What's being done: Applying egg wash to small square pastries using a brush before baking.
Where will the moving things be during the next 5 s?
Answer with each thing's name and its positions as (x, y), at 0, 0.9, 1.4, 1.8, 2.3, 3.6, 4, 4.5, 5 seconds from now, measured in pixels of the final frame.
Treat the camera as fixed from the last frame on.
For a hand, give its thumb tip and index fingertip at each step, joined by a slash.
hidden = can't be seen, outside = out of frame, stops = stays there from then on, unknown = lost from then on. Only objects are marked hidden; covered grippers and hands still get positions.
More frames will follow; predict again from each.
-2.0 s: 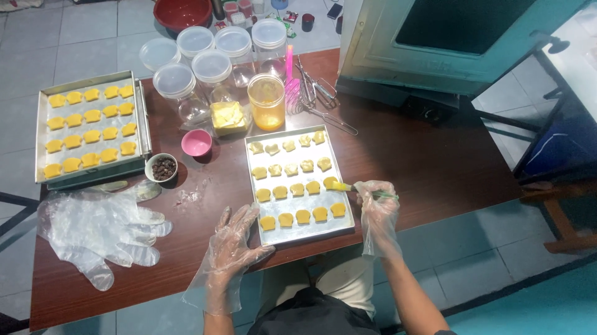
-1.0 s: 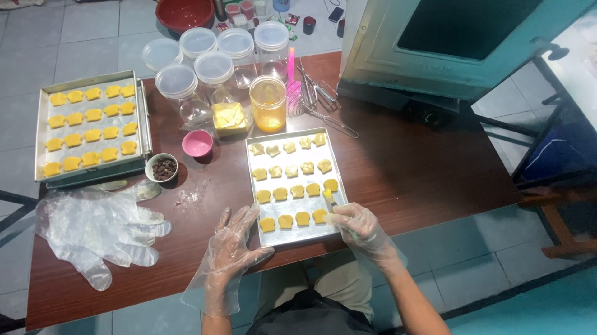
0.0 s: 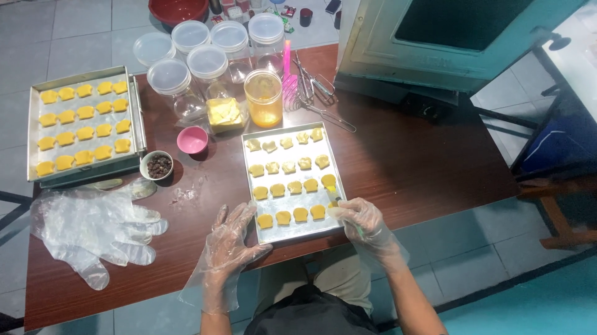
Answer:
green-handled pastry brush: (346, 212) (361, 189) (341, 209) (339, 206) (339, 204) (346, 202) (342, 212) (348, 203) (366, 188)
right hand: (340, 211)/(337, 212) (355, 186)/(362, 186) (332, 212)/(330, 211) (331, 211)/(328, 209) (333, 205)/(330, 205) (337, 206)/(335, 206) (333, 213)/(333, 213) (340, 206)/(340, 203) (361, 187)/(364, 185)

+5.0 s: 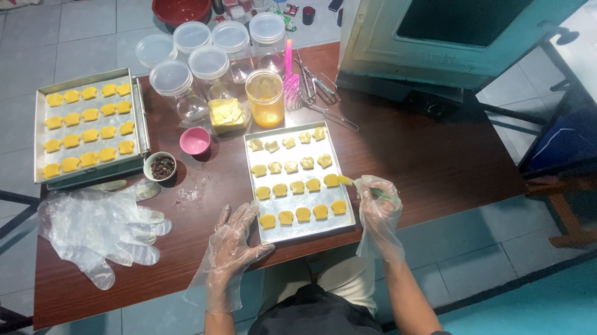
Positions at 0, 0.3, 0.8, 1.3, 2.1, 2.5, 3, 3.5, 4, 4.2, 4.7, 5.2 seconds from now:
green-handled pastry brush: (368, 189) (350, 199) (351, 192) (354, 189) (359, 183) (357, 186) (358, 197) (358, 188) (350, 195) (356, 190) stops
right hand: (363, 188)/(366, 186) (340, 202)/(340, 198) (342, 199)/(340, 193) (348, 211)/(346, 190) (348, 189)/(353, 180) (350, 184)/(354, 182) (349, 214)/(351, 200) (360, 193)/(350, 191) (343, 199)/(341, 192) (347, 196)/(347, 192) (351, 198)/(351, 189) (348, 197)/(351, 187)

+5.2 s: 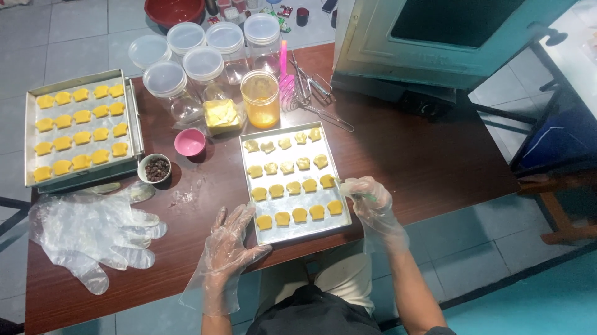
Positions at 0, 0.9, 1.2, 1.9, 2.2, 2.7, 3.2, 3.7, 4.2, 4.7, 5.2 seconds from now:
green-handled pastry brush: (354, 191) (347, 193) (348, 194) (349, 198) (349, 186) (347, 193) (349, 197) (358, 188) (355, 200) (349, 196) (347, 200)
right hand: (346, 197)/(349, 188) (343, 196)/(345, 192) (344, 193)/(341, 192) (330, 212)/(336, 199) (341, 189)/(354, 196) (334, 193)/(337, 200) (335, 196)/(339, 201) (351, 190)/(360, 197) (346, 203)/(352, 203) (341, 195)/(340, 203) (334, 199)/(335, 208)

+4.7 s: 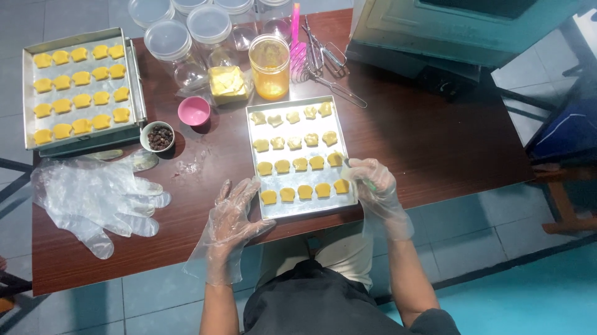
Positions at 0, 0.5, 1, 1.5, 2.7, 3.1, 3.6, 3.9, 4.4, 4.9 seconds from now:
green-handled pastry brush: (358, 173) (356, 178) (358, 160) (335, 85) (270, 43) (269, 42) (269, 49) (274, 47) (309, 49) (319, 97)
right hand: (350, 171)/(348, 180) (342, 176)/(343, 185) (348, 162)/(357, 155) (319, 81)/(330, 77) (263, 57)/(272, 64) (271, 30)/(273, 48) (260, 42)/(260, 49) (272, 39)/(266, 50) (318, 35)/(316, 39) (334, 93)/(315, 90)

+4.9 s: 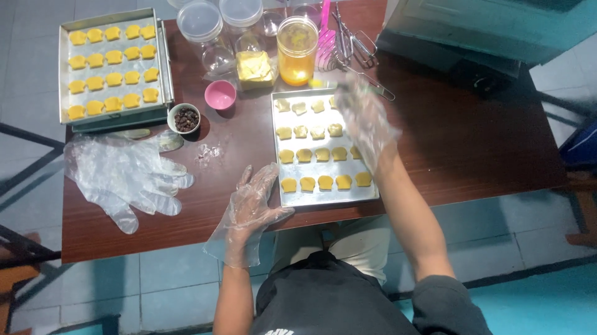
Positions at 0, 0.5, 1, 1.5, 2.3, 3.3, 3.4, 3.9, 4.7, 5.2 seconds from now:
green-handled pastry brush: (347, 87) (325, 172) (315, 184) (315, 184) (324, 183) (319, 205) (321, 199) (317, 201) (314, 207) (318, 204)
right hand: (362, 84)/(344, 80) (313, 171)/(329, 165) (301, 182)/(315, 179) (299, 184)/(312, 182) (312, 179)/(324, 179) (310, 201)/(307, 208) (313, 195)/(313, 202) (311, 198)/(310, 206) (306, 206)/(305, 212) (308, 201)/(309, 207)

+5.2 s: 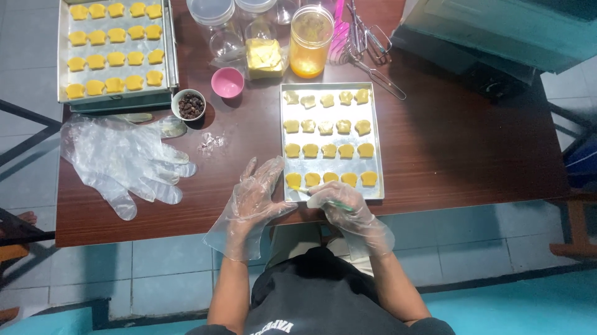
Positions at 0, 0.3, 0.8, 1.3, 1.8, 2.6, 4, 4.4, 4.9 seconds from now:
green-handled pastry brush: (325, 199) (322, 193) (323, 198) (324, 200) (324, 198) (319, 192) (323, 189) (327, 187) (321, 187)

